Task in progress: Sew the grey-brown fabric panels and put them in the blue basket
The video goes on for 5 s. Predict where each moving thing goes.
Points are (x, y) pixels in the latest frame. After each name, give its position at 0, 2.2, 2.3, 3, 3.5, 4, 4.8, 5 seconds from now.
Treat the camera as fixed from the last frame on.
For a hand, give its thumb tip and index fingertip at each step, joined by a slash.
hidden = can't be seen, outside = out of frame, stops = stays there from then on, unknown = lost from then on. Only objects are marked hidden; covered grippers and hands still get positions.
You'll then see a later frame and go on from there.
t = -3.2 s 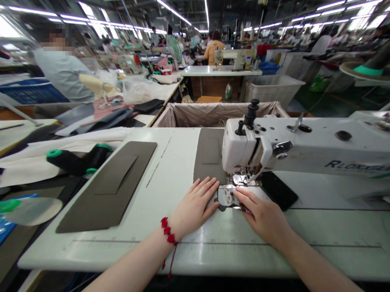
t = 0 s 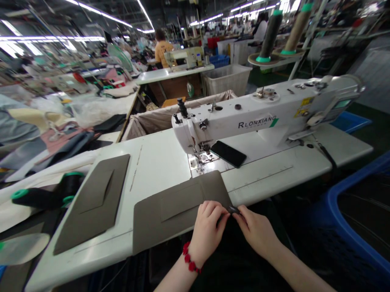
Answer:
grey-brown fabric panel: (180, 208) (94, 199) stops
grey-brown fabric panel: hidden outside (310, 185) (191, 213) (194, 202) (195, 202) (190, 194) (189, 188)
small dark thread snips: (235, 211) outside outside (206, 177) stops
right hand: (237, 216)/(239, 221) outside (349, 186)/(355, 191) (210, 177)/(200, 168) (212, 178)/(201, 170) stops

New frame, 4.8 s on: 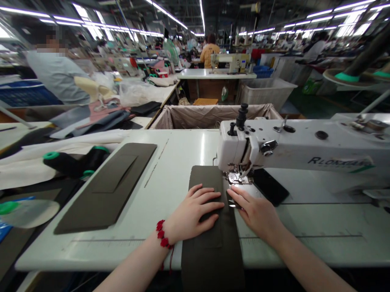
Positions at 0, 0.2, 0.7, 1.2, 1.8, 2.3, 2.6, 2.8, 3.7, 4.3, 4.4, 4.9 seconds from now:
grey-brown fabric panel: (211, 219) (211, 211) (209, 193) (207, 173) (206, 160) (205, 156) (205, 154) (203, 159) (195, 185) (183, 243) (185, 245) (189, 249)
small dark thread snips: (235, 204) (234, 204) (234, 204) (234, 204) (234, 205) (235, 205) (235, 205) (235, 205) (240, 204) (289, 282) (287, 280) (272, 274)
left hand: (216, 216)/(226, 206) (217, 216)/(226, 205) (214, 211)/(226, 202) (214, 209)/(223, 198) (215, 206)/(220, 189) unknown
right hand: (242, 206)/(229, 191) (242, 206)/(229, 191) (242, 206)/(229, 191) (242, 206)/(229, 192) (242, 207)/(229, 192) (242, 207)/(229, 192) (243, 207)/(229, 192) (242, 207)/(229, 192) (243, 208)/(233, 195) (280, 282)/(278, 279) (281, 284)/(278, 280) (275, 288)/(274, 290)

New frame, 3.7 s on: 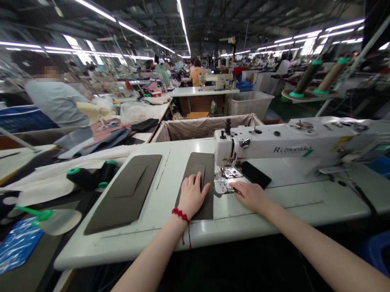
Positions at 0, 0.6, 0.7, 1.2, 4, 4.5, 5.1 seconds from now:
grey-brown fabric panel: (199, 182) (199, 221) (200, 222) (203, 223) (148, 177) stops
grey-brown fabric panel: hidden hidden hidden hidden (277, 226) (214, 227) (215, 214)
small dark thread snips: (235, 191) (274, 237) (273, 235) (263, 235) (320, 211) (225, 189) (230, 190)
left hand: (207, 186)/(202, 175) (221, 225)/(223, 209) (234, 233)/(236, 210) (249, 234)/(251, 234) (204, 199)/(195, 181) (212, 215)/(216, 196) (221, 207)/(222, 182)
right hand: (237, 193)/(229, 185) (267, 237)/(268, 238) (268, 237)/(267, 238) (265, 243)/(266, 246) (315, 216)/(318, 223) (230, 191)/(221, 183) (236, 192)/(225, 182)

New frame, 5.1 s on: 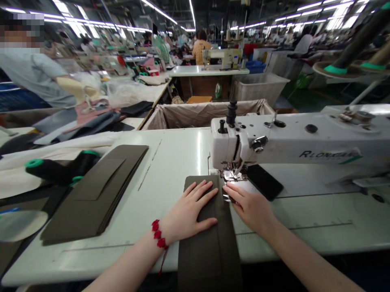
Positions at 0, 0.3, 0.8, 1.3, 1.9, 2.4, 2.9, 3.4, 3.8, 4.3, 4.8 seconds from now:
grey-brown fabric panel: (207, 231) (208, 229) (207, 228) (206, 218) (205, 199) (204, 181) (201, 166) (199, 155) (197, 154) (197, 155) (188, 181)
left hand: (216, 222)/(219, 190) (216, 221)/(218, 190) (214, 221)/(223, 200) (212, 219)/(225, 210) (213, 217)/(223, 204) (212, 213)/(222, 201) (211, 207)/(219, 195) (212, 202)/(214, 182) (212, 202)/(213, 180) (212, 203)/(211, 179) (200, 189)/(196, 171)

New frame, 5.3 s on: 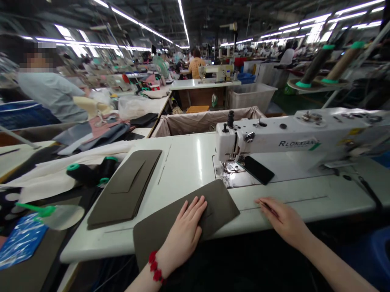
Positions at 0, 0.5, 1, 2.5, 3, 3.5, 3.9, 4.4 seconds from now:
grey-brown fabric panel: (186, 219) (192, 212) (190, 213) hidden hidden (129, 185) stops
grey-brown fabric panel: hidden hidden hidden hidden outside (363, 232) (222, 217) (215, 212)
small dark thread snips: (266, 206) (268, 232) (254, 231) hidden outside outside (233, 189) (232, 186)
left hand: (200, 220)/(208, 201) (244, 233)/(244, 215) (244, 229)/(247, 228) unknown
right hand: (261, 206)/(254, 202) (269, 239)/(265, 237) (256, 238)/(257, 240) unknown

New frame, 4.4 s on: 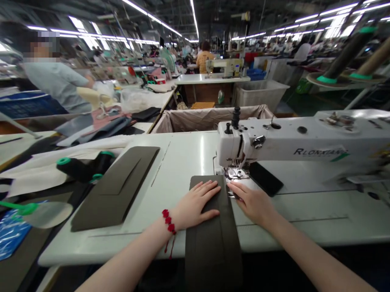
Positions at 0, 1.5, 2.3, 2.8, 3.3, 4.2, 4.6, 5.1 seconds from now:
grey-brown fabric panel: (211, 225) (215, 218) (213, 198) (211, 181) (206, 166) (206, 153) stops
left hand: (219, 213)/(222, 188) (212, 205)/(231, 206) (220, 208)/(228, 198) (218, 205)/(225, 194) (217, 201)/(224, 188) (219, 199)/(222, 182) (218, 198)/(221, 181) (218, 199)/(218, 177)

